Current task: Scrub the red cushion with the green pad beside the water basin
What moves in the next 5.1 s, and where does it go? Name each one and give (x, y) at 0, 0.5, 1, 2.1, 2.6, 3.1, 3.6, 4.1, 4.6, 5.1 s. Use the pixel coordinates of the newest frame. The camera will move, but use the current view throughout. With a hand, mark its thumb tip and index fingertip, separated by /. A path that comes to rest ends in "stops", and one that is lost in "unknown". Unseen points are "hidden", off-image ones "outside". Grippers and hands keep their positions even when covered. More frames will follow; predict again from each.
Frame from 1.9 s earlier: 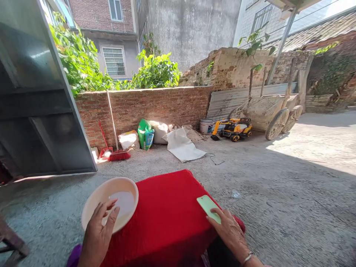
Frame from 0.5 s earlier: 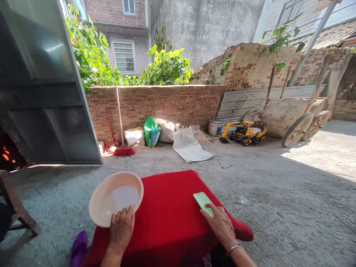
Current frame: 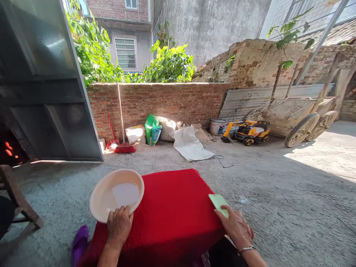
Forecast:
light green scrub brush: (221, 206) (222, 210) (204, 201) (149, 233) (158, 231) (168, 221) (166, 210) (196, 209) (194, 213) (176, 235)
right hand: (216, 208)/(218, 207) (219, 214)/(220, 211) (202, 205)/(203, 202) (153, 245)/(149, 237) (166, 245)/(159, 237) (176, 232)/(171, 226) (169, 219)/(167, 213) (188, 220)/(188, 214) (195, 220)/(194, 216) (180, 247)/(176, 238)

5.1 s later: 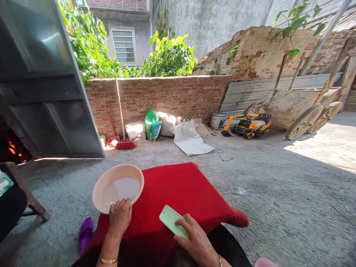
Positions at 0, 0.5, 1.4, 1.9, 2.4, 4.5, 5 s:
light green scrub brush: (175, 223) (245, 217) (245, 214) (178, 217) (211, 204) hidden (187, 197)
left hand: (127, 206)/(130, 202) (128, 205)/(130, 203) (127, 206)/(130, 203) (126, 206)/(128, 203) (129, 206)/(131, 203) (127, 207)/(129, 202) (124, 187)/(117, 195)
right hand: (178, 234)/(175, 226) (238, 219)/(238, 218) (237, 214)/(238, 214) (183, 228)/(179, 220) (201, 210)/(203, 208) unknown

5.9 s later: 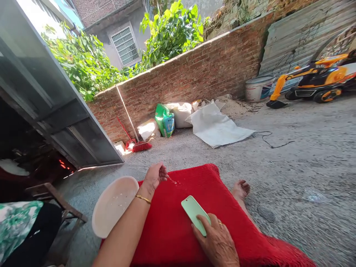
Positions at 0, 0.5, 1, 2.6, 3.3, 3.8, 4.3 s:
light green scrub brush: (196, 216) (197, 216) (198, 216) hidden (191, 185) (176, 184) (188, 177)
left hand: (167, 163)/(167, 172) (130, 192)/(125, 198) unknown

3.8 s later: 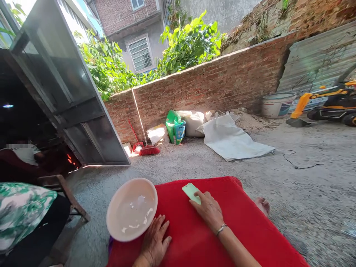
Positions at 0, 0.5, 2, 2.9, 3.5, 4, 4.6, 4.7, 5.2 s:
light green scrub brush: (194, 194) (207, 188) (216, 183) (240, 189) (210, 206) (210, 215) (274, 236) (293, 247) (188, 249)
left hand: (166, 237)/(169, 222) (165, 239)/(168, 224) (167, 236)/(170, 223) (169, 236)/(171, 222) (166, 234)/(170, 222) (164, 233)/(169, 222) (163, 233)/(167, 222) (163, 232)/(167, 222) (150, 247)/(159, 240)
right hand: (194, 199)/(195, 196) (206, 193)/(208, 190) (215, 186)/(218, 185) (237, 191)/(240, 193) (213, 214)/(212, 210) (212, 225)/(211, 220) (272, 243)/(270, 239) (288, 252)/(287, 249) outside/(189, 256)

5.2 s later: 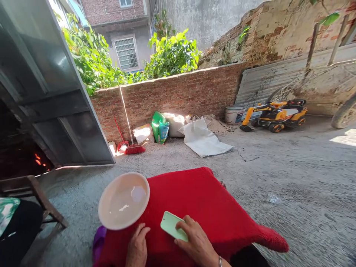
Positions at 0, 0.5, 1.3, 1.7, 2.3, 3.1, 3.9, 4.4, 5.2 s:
light green scrub brush: (175, 227) (182, 220) (193, 210) (159, 205) (179, 206) (163, 212) (238, 203) (248, 220) (223, 196)
left hand: (141, 235)/(149, 227) (145, 245)/(150, 231) (138, 247)/(143, 232) (138, 246)/(143, 231) (140, 245)/(144, 230) (140, 243)/(143, 229) (154, 234)/(155, 221) (154, 226)/(155, 215) (156, 228)/(155, 217)

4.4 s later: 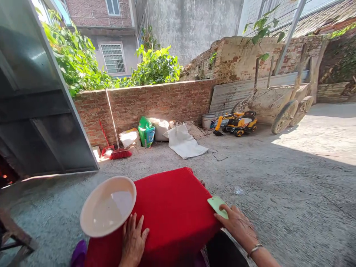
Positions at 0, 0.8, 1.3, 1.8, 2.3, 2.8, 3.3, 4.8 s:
light green scrub brush: (219, 208) (200, 190) (201, 194) (202, 198) (202, 203) (154, 244) (222, 213) (154, 221)
left hand: (141, 228)/(141, 217) (142, 230)/(141, 218) (146, 223)/(145, 213) (144, 225)/(144, 215) (144, 225)/(143, 215) (133, 239)/(135, 225) (114, 250)/(118, 236) (107, 249)/(107, 237)
right hand: (215, 213)/(216, 212) (199, 196)/(199, 192) unknown

